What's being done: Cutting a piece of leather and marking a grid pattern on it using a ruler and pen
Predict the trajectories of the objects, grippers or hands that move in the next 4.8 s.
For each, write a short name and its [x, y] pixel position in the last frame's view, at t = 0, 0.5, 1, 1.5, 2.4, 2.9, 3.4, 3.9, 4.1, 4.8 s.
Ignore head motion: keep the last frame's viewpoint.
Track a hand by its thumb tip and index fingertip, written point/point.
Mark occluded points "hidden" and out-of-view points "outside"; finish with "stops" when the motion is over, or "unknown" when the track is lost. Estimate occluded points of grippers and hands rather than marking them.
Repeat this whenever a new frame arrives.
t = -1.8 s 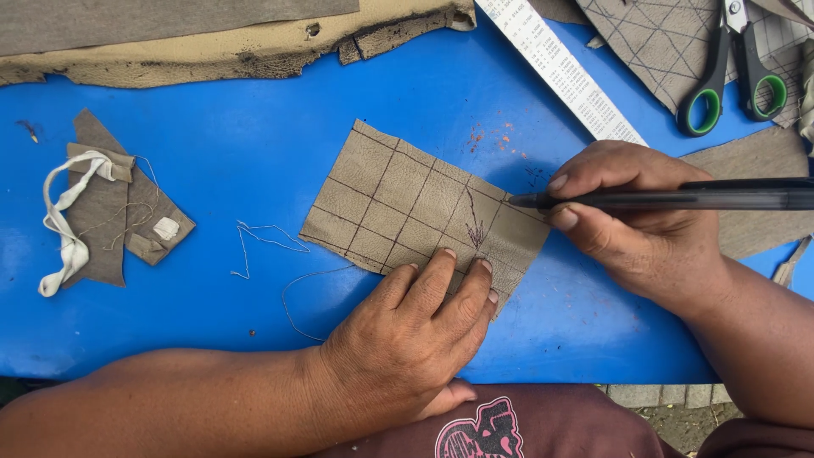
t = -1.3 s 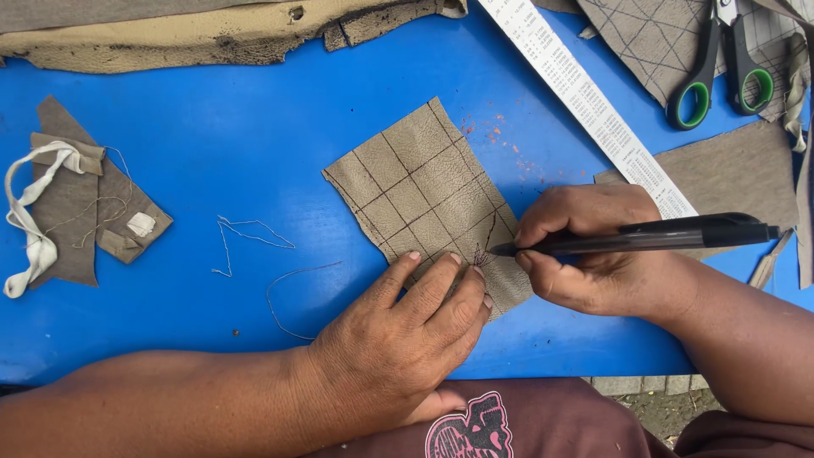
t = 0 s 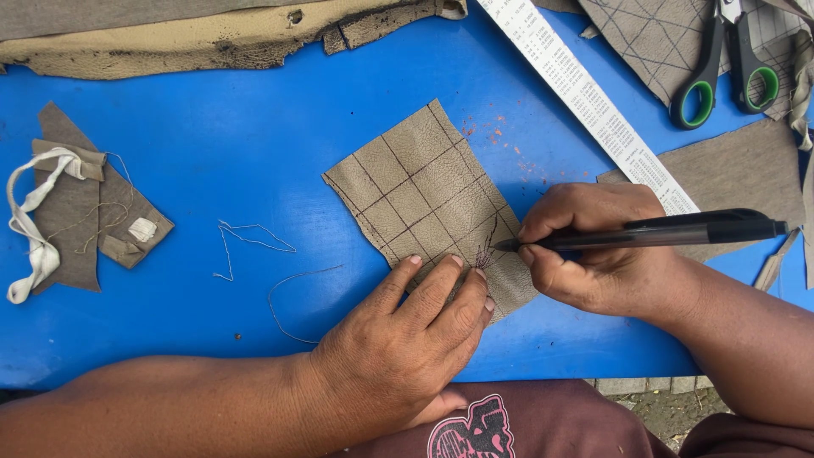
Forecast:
grid-marked tan leather piece: [431, 218] [431, 217] [432, 218] [430, 220] [407, 228] stops
black ballpoint pen: [641, 235] [634, 236] [636, 240] [652, 232] [614, 252] [626, 229] [618, 250] [623, 236] [627, 238] [627, 229]
left hand: [457, 407]/[488, 308] [459, 406]/[487, 307] [462, 407]/[486, 308] [461, 408]/[490, 301] [469, 398]/[475, 284] [469, 398]/[483, 277] stops
right hand: [521, 246]/[531, 243] [517, 245]/[525, 242] [517, 250]/[526, 245] [526, 240]/[532, 235] [505, 254]/[510, 237] [513, 234]/[519, 220] [508, 254]/[509, 237] [516, 236]/[520, 222] [518, 240]/[522, 224] [515, 233]/[519, 220]

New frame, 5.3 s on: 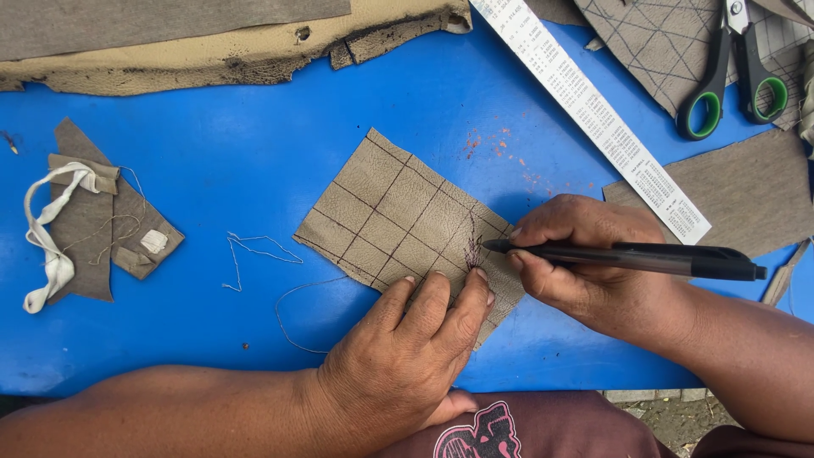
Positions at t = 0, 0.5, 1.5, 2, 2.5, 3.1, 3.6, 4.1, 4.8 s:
black ballpoint pen: [625, 258] [641, 245] [627, 240] [632, 234] [637, 242] [634, 246] [637, 244] [627, 250] [629, 261]
right hand: [514, 257]/[519, 240] [524, 255]/[528, 242] [512, 244]/[517, 231] [517, 235]/[524, 223] [520, 242]/[527, 231] [516, 245]/[522, 233] [517, 240]/[526, 229] [514, 252]/[518, 238] [509, 259]/[520, 243]

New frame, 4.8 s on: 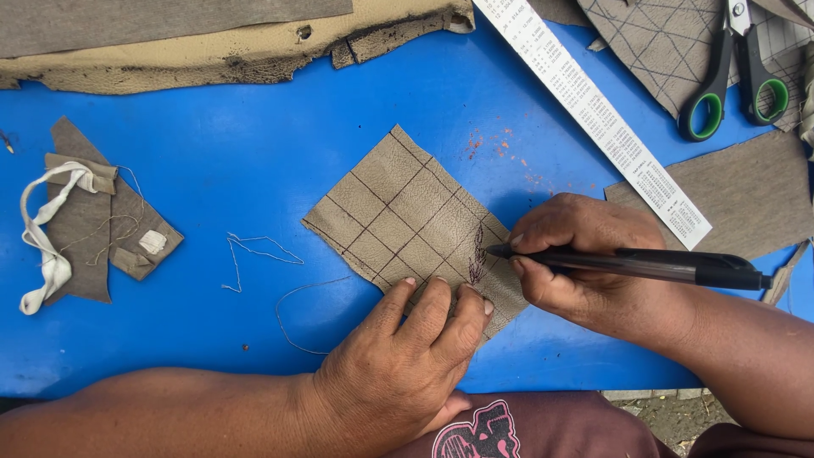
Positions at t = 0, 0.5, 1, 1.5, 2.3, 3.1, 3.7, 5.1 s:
grid-marked tan leather piece: [417, 240] [419, 239] [420, 241] [418, 239] [418, 241] [431, 208] [441, 207] [442, 252]
black ballpoint pen: [630, 265] [641, 243] [635, 258] [639, 250] [639, 257] [666, 242] [646, 234] [643, 231]
left hand: [469, 408]/[484, 302] [468, 404]/[487, 304] [470, 405]/[482, 306] [468, 404]/[485, 304] [471, 406]/[484, 305] [457, 404]/[478, 316] [466, 423]/[484, 306] [481, 433]/[499, 353]
right hand: [510, 262]/[521, 246] [525, 238]/[533, 226] [518, 258]/[526, 241] [522, 244]/[530, 233] [522, 250]/[531, 238] [548, 250]/[547, 226] [533, 249]/[529, 232] [531, 232]/[534, 205]

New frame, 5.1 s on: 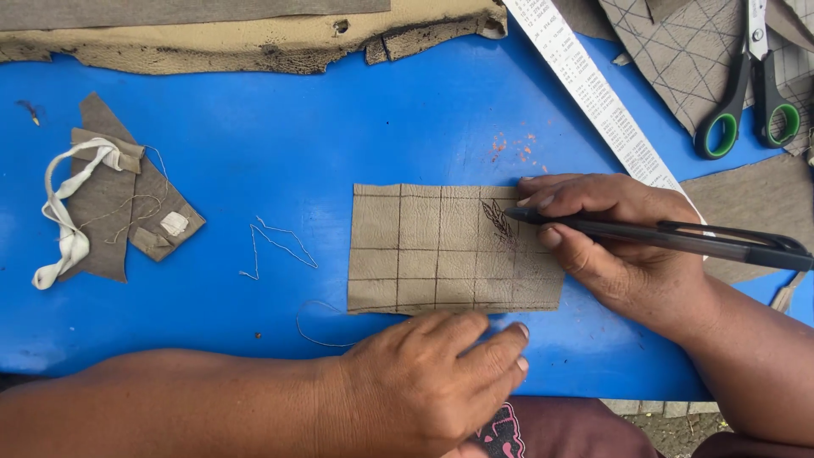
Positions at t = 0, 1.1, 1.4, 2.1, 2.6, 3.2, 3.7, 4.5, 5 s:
black ballpoint pen: [660, 237] [625, 258] [630, 251] [637, 251] [622, 266] [630, 250] [628, 258] [627, 256] [645, 253]
left hand: [488, 430]/[510, 351] [477, 399]/[473, 262] [475, 397]/[478, 262] stops
right hand: [548, 234]/[552, 207] [513, 260]/[514, 247] [518, 248]/[521, 235] [524, 248]/[526, 235] [510, 262]/[514, 249] [517, 248]/[519, 228] [513, 257]/[515, 242] [516, 254]/[518, 237] [523, 254]/[525, 240]

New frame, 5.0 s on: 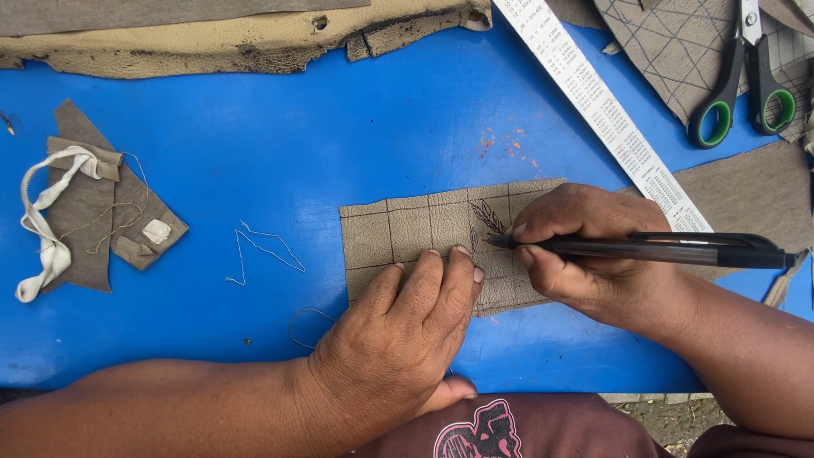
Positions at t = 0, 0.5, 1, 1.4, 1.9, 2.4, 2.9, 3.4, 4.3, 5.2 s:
black ballpoint pen: [640, 249] [617, 274] [617, 271] [623, 258] [620, 269] [621, 259] [618, 271] [622, 266] [673, 226] [644, 232]
left hand: [471, 397]/[475, 265] [472, 394]/[467, 267] [472, 394]/[462, 277] [475, 394]/[462, 279] [476, 396]/[458, 284] [477, 396]/[464, 278] [476, 396]/[463, 277] [475, 396]/[463, 281] [473, 395]/[485, 302] [472, 405]/[499, 297]
right hand: [517, 252]/[519, 238] [502, 264]/[507, 251] [502, 263]/[508, 251] [511, 252]/[513, 232] [505, 266]/[511, 252] [511, 253]/[513, 232] [505, 261]/[511, 247] [507, 257]/[511, 242] [547, 236]/[545, 226] [526, 235]/[527, 225]

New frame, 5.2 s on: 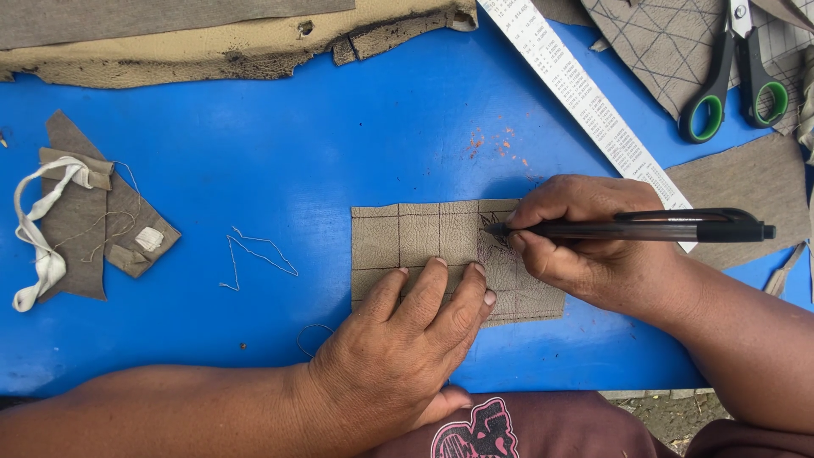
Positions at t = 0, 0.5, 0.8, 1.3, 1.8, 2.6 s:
black ballpoint pen: [631, 229] [638, 233] [635, 233] [636, 229] [636, 234] [660, 223]
right hand: [515, 235]/[516, 224] [520, 242]/[522, 236] [517, 240]/[519, 236] [517, 231]/[520, 221] [520, 238]/[522, 233] [541, 223]/[540, 201]

